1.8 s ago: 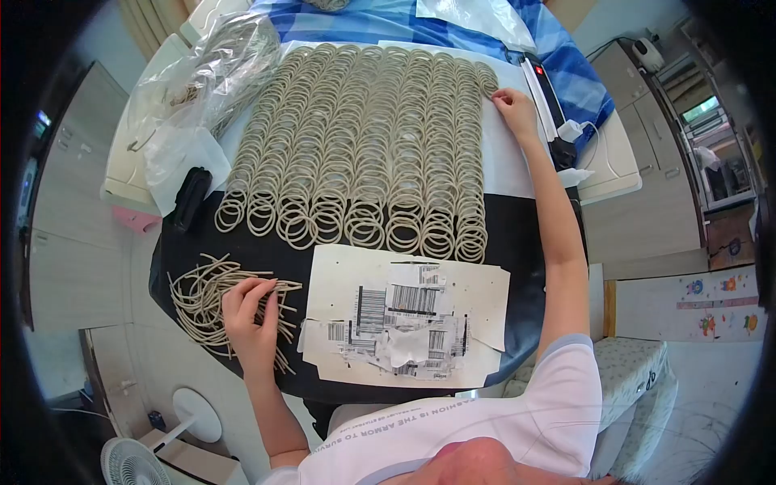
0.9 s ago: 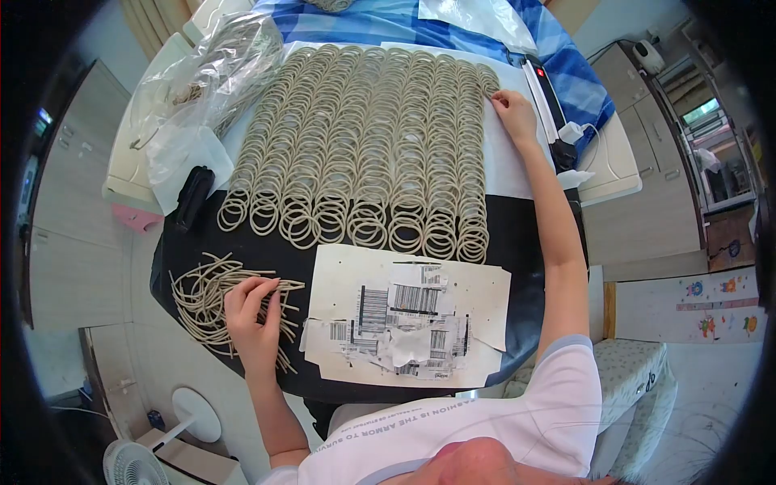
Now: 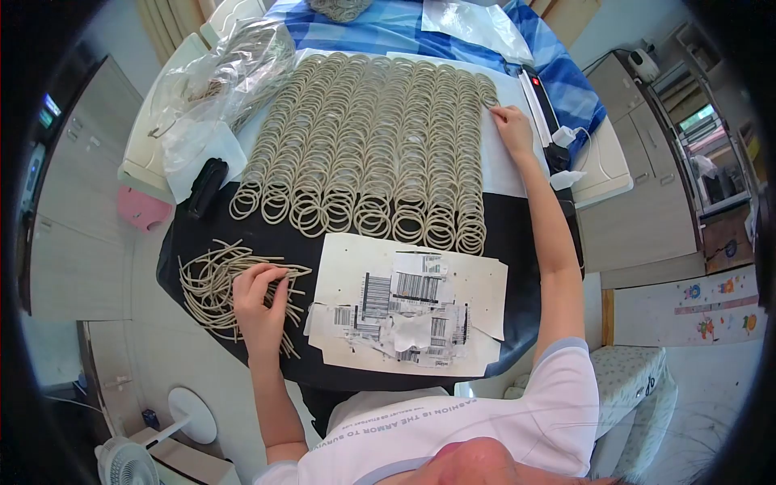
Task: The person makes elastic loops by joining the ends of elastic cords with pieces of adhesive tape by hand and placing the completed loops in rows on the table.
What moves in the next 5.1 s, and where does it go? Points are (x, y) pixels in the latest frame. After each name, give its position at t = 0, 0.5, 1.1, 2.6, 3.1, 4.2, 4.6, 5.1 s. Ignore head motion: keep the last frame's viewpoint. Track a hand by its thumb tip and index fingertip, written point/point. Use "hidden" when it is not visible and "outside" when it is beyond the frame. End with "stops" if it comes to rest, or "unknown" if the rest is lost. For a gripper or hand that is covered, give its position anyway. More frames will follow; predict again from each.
left hand: (283, 282)/(279, 273) (283, 281)/(279, 271) (284, 281)/(280, 271) (382, 361)/(383, 353) (393, 357)/(392, 348) (398, 359)/(395, 353) (391, 362)/(391, 352) (389, 363)/(389, 353)
right hand: (496, 113)/(492, 109) (496, 108)/(492, 104) (495, 105)/(492, 102) (443, 340)/(431, 327) (430, 339)/(430, 332) (426, 337)/(425, 331) (418, 350)/(416, 344) (415, 354)/(406, 346)

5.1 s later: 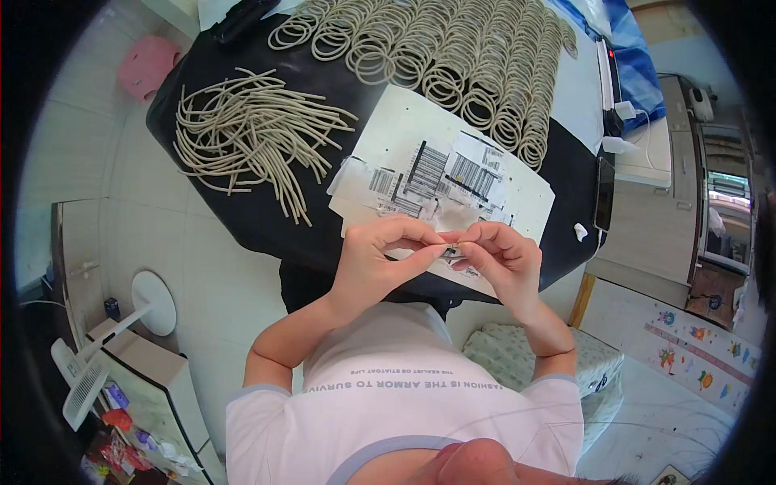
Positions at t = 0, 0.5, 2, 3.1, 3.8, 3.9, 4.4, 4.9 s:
beige elastic cord: (451, 255) (451, 255) (451, 249) (470, 261) (573, 57) (569, 54) stops
left hand: (430, 254)/(435, 241) (432, 254)/(436, 241) (433, 245)/(436, 236) (457, 250)/(457, 237) (337, 109)/(336, 96) (340, 107)/(338, 95) (342, 111)/(336, 99) (333, 119)/(325, 113)
right hand: (466, 248)/(457, 237) (468, 247)/(458, 241) (464, 242)/(454, 231) (464, 246)/(458, 239) (586, 60)/(586, 62) (581, 54)/(582, 58) (586, 56)/(587, 58) (513, 140)/(511, 130)

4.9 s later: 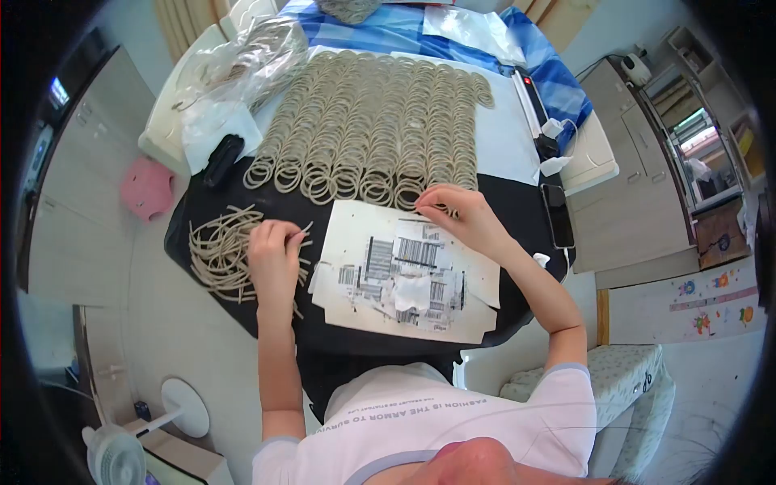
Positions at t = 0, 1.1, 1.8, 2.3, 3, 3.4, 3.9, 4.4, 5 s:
beige elastic cord: (289, 240) (423, 309) (413, 306) (411, 307) (410, 309) (409, 310) (404, 316) stops
left hand: (300, 238)/(293, 235) (399, 319)/(400, 311) (400, 314)/(399, 304) (399, 314)/(399, 305) (399, 315)/(397, 306) (394, 313)/(393, 304) stops
right hand: (427, 214)/(424, 207) (446, 296)/(439, 291) (427, 298)/(428, 291) (425, 297)/(425, 291) (424, 298)/(423, 291) (421, 298)/(419, 293) (414, 306)/(406, 299) stops

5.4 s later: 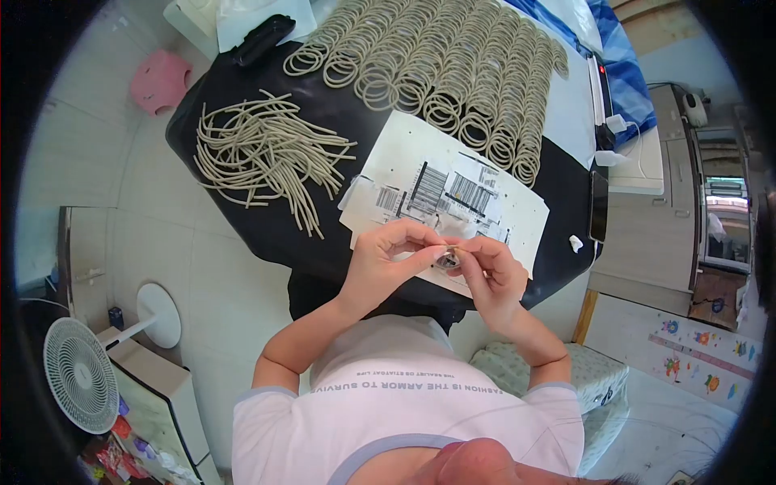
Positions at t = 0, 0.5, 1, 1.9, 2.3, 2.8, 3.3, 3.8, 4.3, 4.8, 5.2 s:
beige elastic cord: (447, 258) (458, 273) (563, 122) (561, 73) stops
beige elastic cord: hidden hidden hidden (330, 125) (358, 157) (463, 246) (461, 256) stops
left hand: (435, 253)/(436, 244) (450, 258)/(451, 249) (345, 137)/(348, 121) (327, 133)/(329, 123) (366, 164)/(368, 151) (429, 243)/(433, 233) (446, 257)/(447, 245) (445, 261)/(448, 251) (444, 259)/(446, 250) (443, 258)/(446, 250) (440, 255)/(444, 245)
right hand: (463, 256)/(460, 241) (457, 256)/(451, 249) (576, 124)/(572, 124) (576, 73)/(575, 75) (497, 160)/(489, 140) (492, 245)/(482, 232) (487, 251)/(485, 243) (476, 251)/(477, 243) (471, 248)/(474, 239) (468, 247)/(471, 237) (468, 252)/(467, 245)

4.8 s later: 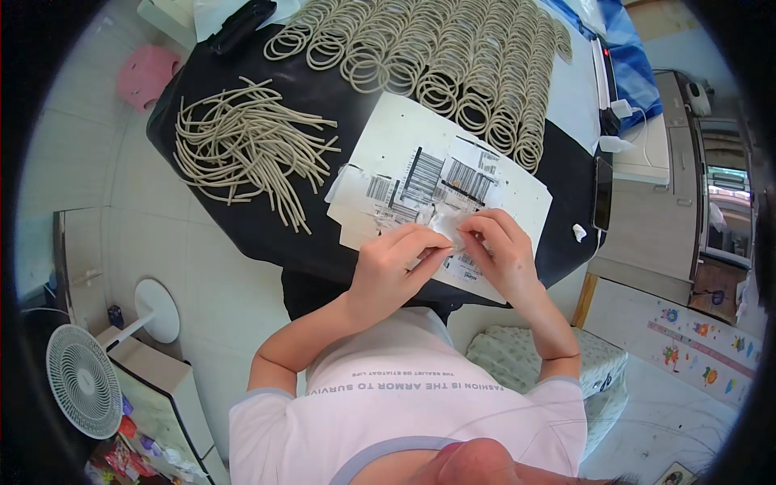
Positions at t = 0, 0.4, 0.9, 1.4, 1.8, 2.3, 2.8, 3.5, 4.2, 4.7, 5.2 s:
beige elastic cord: (455, 247) (455, 249) (453, 253) (453, 255) (454, 258) (451, 258) (451, 255) (458, 266) (567, 61) stops
left hand: (440, 253)/(442, 244) (436, 250)/(440, 239) (435, 251)/(440, 241) (437, 252)/(441, 241) (438, 253)/(443, 243) (436, 250)/(440, 240) (435, 247)/(438, 237) (444, 249)/(445, 234) (317, 126)/(317, 110) (325, 126)/(315, 119) (318, 125)/(309, 122)
right hand: (467, 239)/(470, 229) (466, 246)/(465, 238) (466, 249)/(460, 239) (466, 250)/(459, 242) (465, 251)/(460, 243) (463, 248)/(457, 238) (462, 247)/(456, 234) (452, 247)/(447, 241) (577, 61)/(577, 63) (576, 58)/(577, 61) (567, 165)/(563, 160)

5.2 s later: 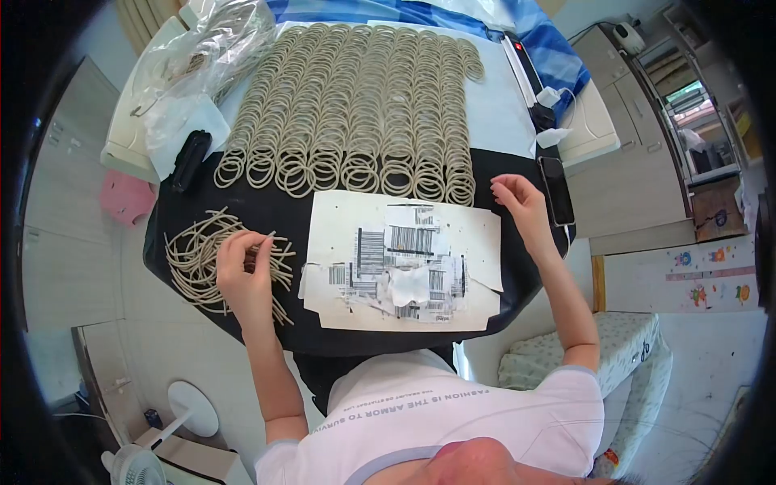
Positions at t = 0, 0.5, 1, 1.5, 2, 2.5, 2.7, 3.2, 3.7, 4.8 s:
beige elastic cord: (255, 244) (253, 256) (273, 270) (416, 330) (413, 309) stops
left hand: (269, 241)/(261, 242) (267, 250)/(261, 249) (287, 268)/(282, 263) (390, 335)/(389, 323) (391, 310)/(391, 302) stops
right hand: (499, 186)/(495, 181) (504, 218)/(498, 207) (503, 216)/(497, 204) (413, 334)/(400, 299) (449, 291)/(436, 280) (429, 291)/(425, 279) (428, 288)/(423, 279) (423, 286)/(421, 279) (420, 290)/(420, 282) (420, 294)/(419, 286)

